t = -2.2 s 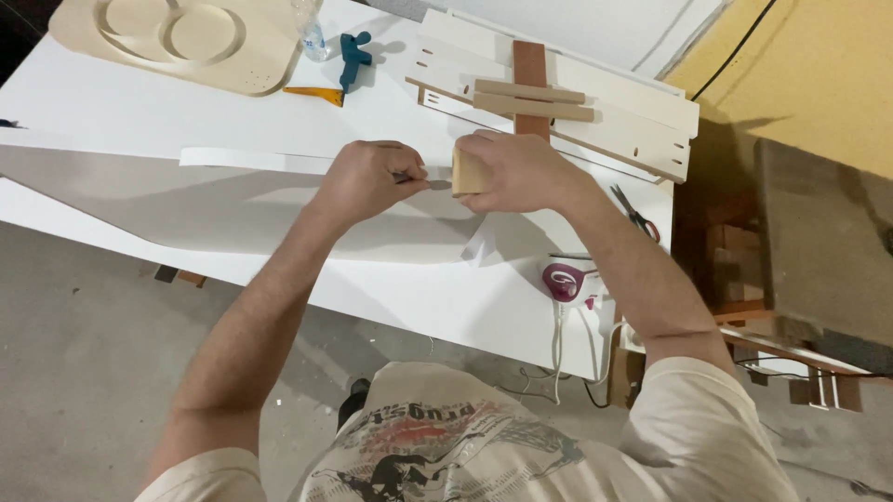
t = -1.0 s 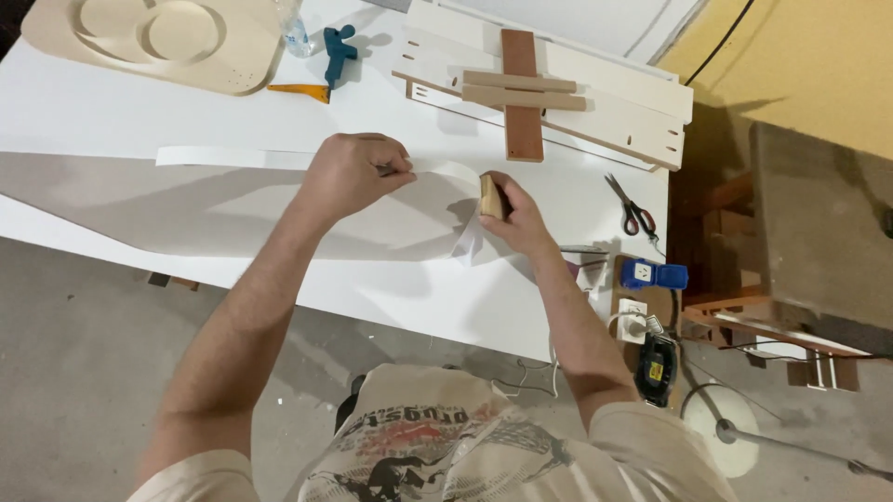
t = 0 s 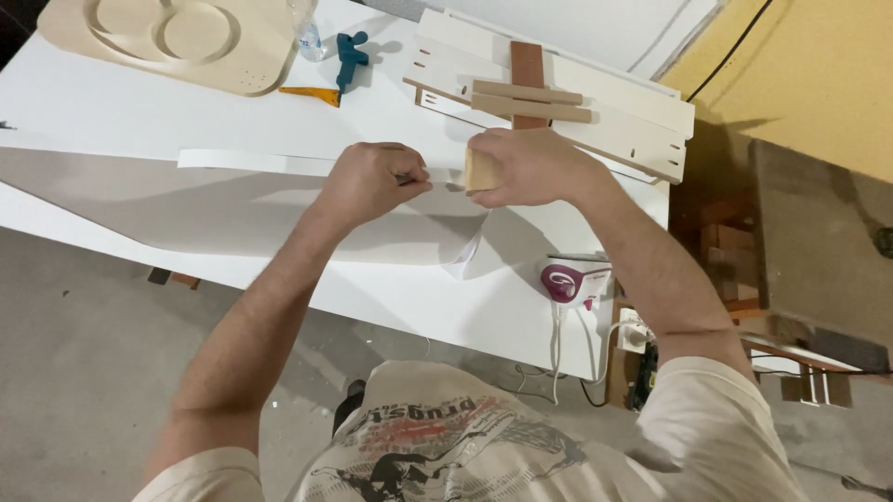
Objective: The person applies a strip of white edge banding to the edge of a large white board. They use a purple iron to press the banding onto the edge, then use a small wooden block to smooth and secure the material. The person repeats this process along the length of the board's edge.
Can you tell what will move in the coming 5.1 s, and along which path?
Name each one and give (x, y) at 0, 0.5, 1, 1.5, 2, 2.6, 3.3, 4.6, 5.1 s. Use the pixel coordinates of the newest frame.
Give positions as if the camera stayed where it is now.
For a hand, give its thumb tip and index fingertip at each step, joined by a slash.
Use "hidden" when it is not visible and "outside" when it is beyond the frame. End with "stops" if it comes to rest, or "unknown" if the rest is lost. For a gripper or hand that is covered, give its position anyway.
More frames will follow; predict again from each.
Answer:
large white board: (234, 209) (236, 209) (239, 208) (240, 206) (239, 210) (238, 207) (245, 214) (216, 205) (233, 206)
small wooden block: (481, 169) (478, 168) (494, 182) (502, 200) (469, 171) (523, 213) (496, 317) stops
white sheet of paper: (465, 251) (465, 251) (465, 251) (465, 251) (465, 251) (465, 251) (465, 251) (465, 251) (359, 307)
left hand: (424, 186)/(423, 181) (424, 186)/(424, 182) (422, 185)/(423, 180) (420, 184)/(420, 178) (421, 187)/(422, 180) (418, 184)/(419, 177) (416, 184)/(416, 179) (267, 171)/(270, 163) (273, 165)/(271, 156)
right hand: (475, 203)/(465, 154) (476, 202)/(464, 155) (483, 208)/(484, 155) (485, 223)/(496, 174) (462, 204)/(455, 152) (502, 234)/(520, 196) (497, 282)/(514, 269) (463, 197)/(472, 186) (407, 310)/(405, 303)

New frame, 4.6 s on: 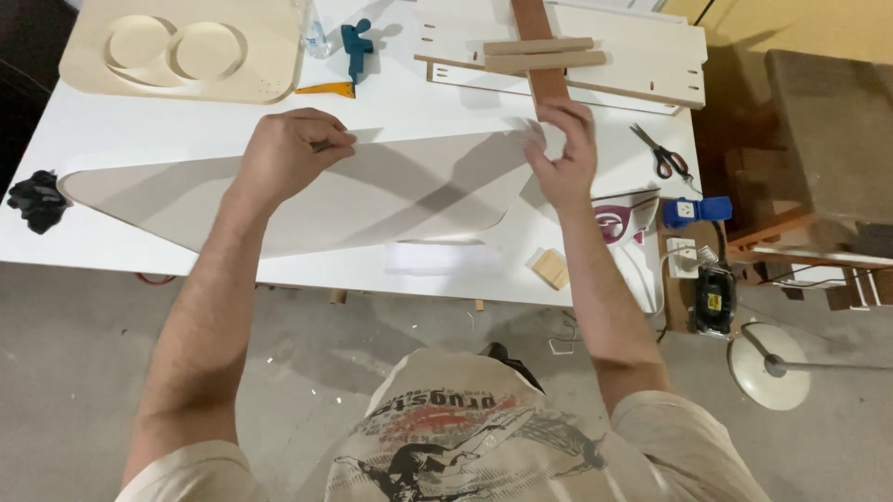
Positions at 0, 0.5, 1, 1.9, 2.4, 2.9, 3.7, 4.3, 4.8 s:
large white board: (307, 192) (323, 190) (332, 197) (325, 195) (319, 200) (311, 197) (341, 185) (314, 189) (302, 190)
white edge banding strip: (370, 135) (375, 131) (342, 137) (345, 140) (345, 142) (334, 143) (347, 139) (333, 138) (331, 140)
purple and white iron: (621, 219) (621, 219) (621, 219) (621, 219) (621, 219) (621, 219) (621, 219) (607, 87) (572, 104)
white sheet of paper: (441, 259) (431, 277) (485, 127) (424, 138) (420, 138) (432, 136) (498, 133) (484, 129) (477, 129)
left hand: (346, 152)/(348, 144) (350, 145)/(348, 137) (354, 153)/(347, 119) (352, 153)/(357, 139) (354, 160)/(353, 147) (456, 149)/(458, 139) (460, 147)/(460, 141) (458, 139)/(453, 139) (459, 142)/(461, 139)
right hand: (528, 142)/(537, 129) (470, 275)/(465, 270) (522, 103)/(523, 105) (479, 141)/(473, 137) (475, 144)/(473, 139) (481, 143)/(476, 134) (617, 227)/(633, 226) (618, 59)/(633, 63) (561, 80)/(592, 87)

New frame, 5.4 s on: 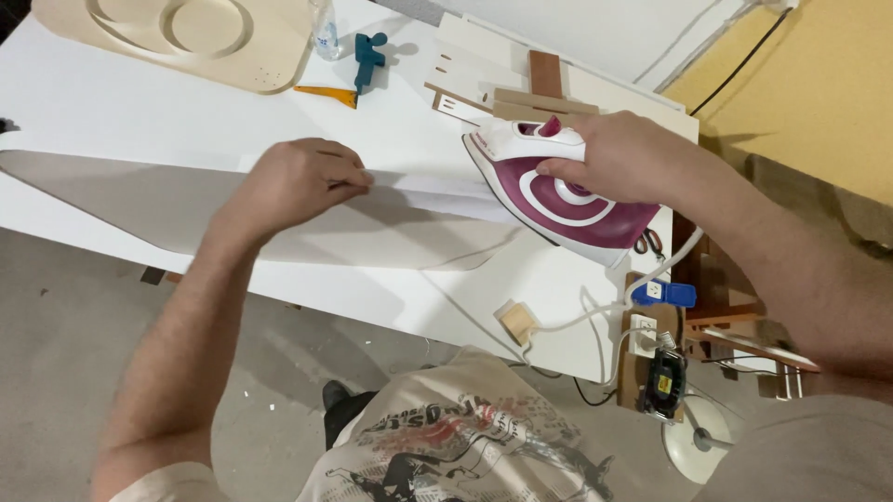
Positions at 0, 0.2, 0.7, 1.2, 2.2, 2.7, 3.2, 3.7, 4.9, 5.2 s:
large white board: (279, 223) (271, 226) (253, 210) (229, 209) (239, 217) (281, 224) (255, 227) (233, 232) (259, 221) (268, 221)
white edge banding strip: (244, 163) (227, 162) (229, 159) (227, 161) (224, 163) (229, 158) (221, 163) (167, 160) (312, 175) (316, 175)
purple and white iron: (565, 188) (553, 184) (525, 174) (473, 171) (503, 183) (575, 193) (498, 186) (431, 183) (524, 196) (506, 195)
white sheet of paper: (433, 194) (423, 192) (410, 189) (386, 189) (398, 192) (436, 195) (395, 192) (435, 204) stops
left hand: (368, 189)/(370, 186) (359, 190)/(363, 185) (360, 188)/(362, 181) (358, 189)/(360, 184) (345, 186)/(345, 182) (344, 188)/(346, 181) (350, 188)/(350, 180) (301, 188)/(309, 177) (288, 189)/(294, 181) (292, 188)/(296, 178)
right hand: (540, 174)/(582, 170) (527, 176)/(570, 168) (505, 162)/(546, 155) (444, 159)/(490, 152) (478, 168)/(511, 139) (544, 186)/(587, 179) (470, 159)/(512, 157) (410, 169)/(460, 161) (496, 181)/(544, 172) (472, 168)/(518, 166)

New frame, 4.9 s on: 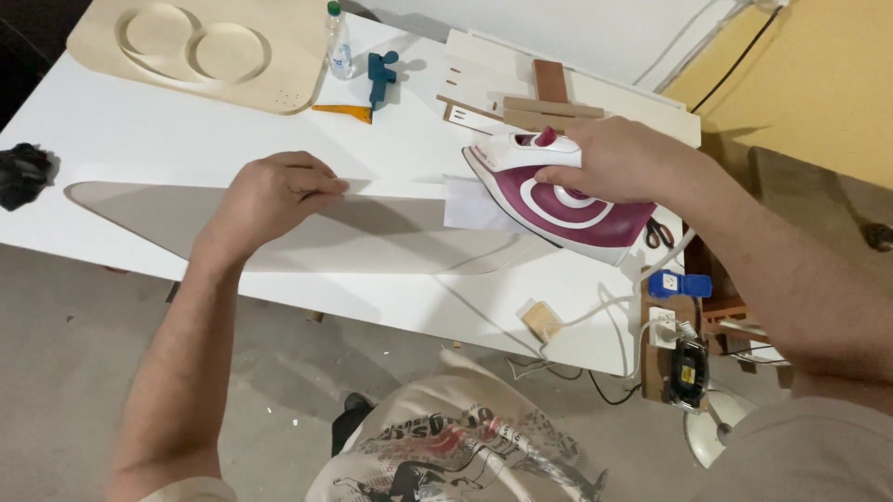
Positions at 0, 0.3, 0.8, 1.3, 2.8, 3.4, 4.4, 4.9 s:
large white board: (310, 231) (317, 231) (312, 229) (319, 225) (316, 227) (333, 224) (355, 226) (346, 226)
small wooden block: (541, 322) (541, 322) (541, 322) (541, 322) (541, 322) (541, 322) (541, 322) (592, 227)
purple and white iron: (562, 192) (545, 192) (565, 189) (595, 195) (581, 184) (670, 174) (597, 268) (597, 268)
left hand: (335, 201)/(340, 193) (338, 200)/(341, 190) (340, 198)/(340, 192) (337, 192)/(335, 187) (335, 194)/(337, 187) (330, 191)/(332, 184) (319, 196)/(321, 190) (316, 198)/(320, 185)
right hand: (533, 181)/(574, 171) (511, 170)/(550, 167) (538, 171)/(576, 165) (593, 175)/(617, 181) (554, 172)/(590, 165) (666, 190)/(684, 180) (547, 316)/(577, 306) (582, 254)/(580, 205)

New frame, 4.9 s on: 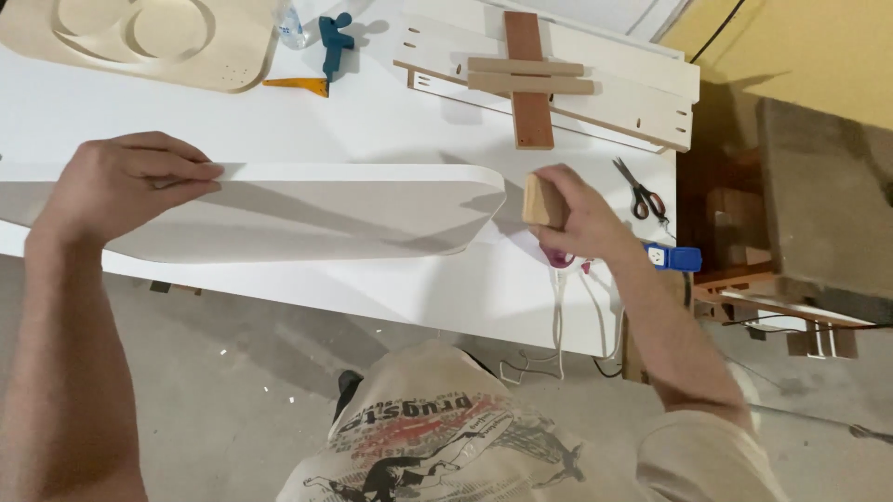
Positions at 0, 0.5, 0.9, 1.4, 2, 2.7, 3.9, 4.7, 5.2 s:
large white board: (251, 216) (231, 213) (191, 220) (186, 229) (205, 218) (207, 218) (221, 212) (205, 215) (231, 210)
white edge banding strip: (265, 172) (249, 171) (244, 170) (241, 171) (240, 175) (255, 172) (252, 172) (243, 171) (256, 174)
small wooden block: (543, 202) (475, 167) (381, 166) (257, 168) (472, 162) (321, 160) (481, 171) (372, 168) (522, 180)
left hand: (209, 187)/(212, 172) (216, 182)/(217, 174) (224, 182)/(227, 173) (228, 188)/(229, 179) (216, 184)/(217, 180) (226, 187)/(228, 180) (219, 185)/(220, 176) stops
right hand: (534, 233)/(531, 177) (467, 203)/(465, 151) (383, 199)/(382, 152) (270, 198)/(283, 155) (464, 193)/(467, 140) (336, 195)/(341, 157) (469, 206)/(481, 162) (373, 205)/(375, 153) (509, 209)/(510, 156)

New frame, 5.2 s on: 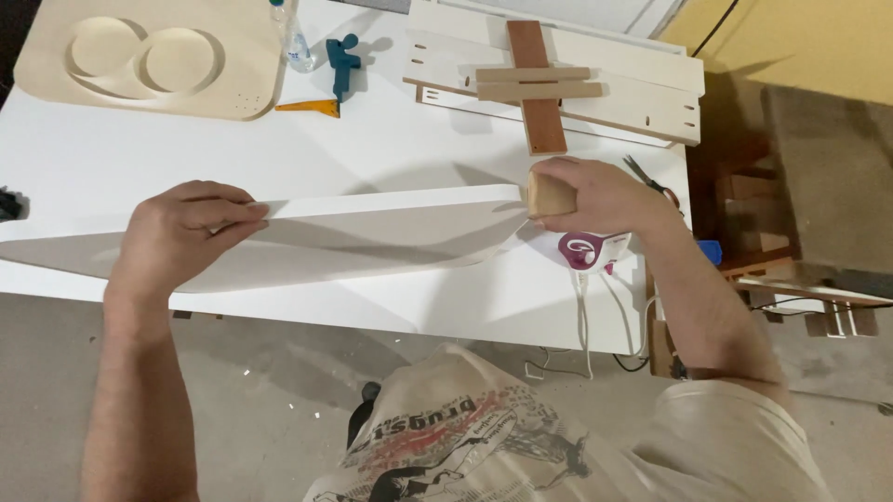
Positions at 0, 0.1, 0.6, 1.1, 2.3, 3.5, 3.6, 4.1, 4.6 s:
large white board: (272, 244) (276, 243) (270, 257) (245, 267) (284, 236) (292, 214) (293, 212) (292, 208) (269, 218)
white edge banding strip: (293, 208) (296, 207) (290, 215) (281, 214) (298, 212) (292, 214) (293, 212) (292, 208) (277, 199)
small wooden block: (550, 194) (546, 189) (439, 193) (355, 199) (505, 320) stops
cross-shaped wooden stand: (536, 85) (536, 85) (536, 85) (536, 85) (536, 85) (363, 168) (363, 172) (362, 173) (335, 170)
left hand: (258, 219)/(256, 215) (258, 219)/(256, 215) (263, 229)/(261, 220) (261, 229)/(261, 221) (261, 226)/(263, 219) (272, 222)/(274, 212) (272, 221)/(275, 210) (271, 215)/(273, 205) (252, 212)/(255, 210)
right hand: (539, 223)/(534, 169) (535, 218)/(530, 164) (433, 226)/(433, 188) (352, 234)/(342, 183) (536, 171)/(536, 181) (436, 192)/(429, 184) (435, 194)/(428, 187) (430, 197)/(439, 204) (548, 194)/(538, 185)

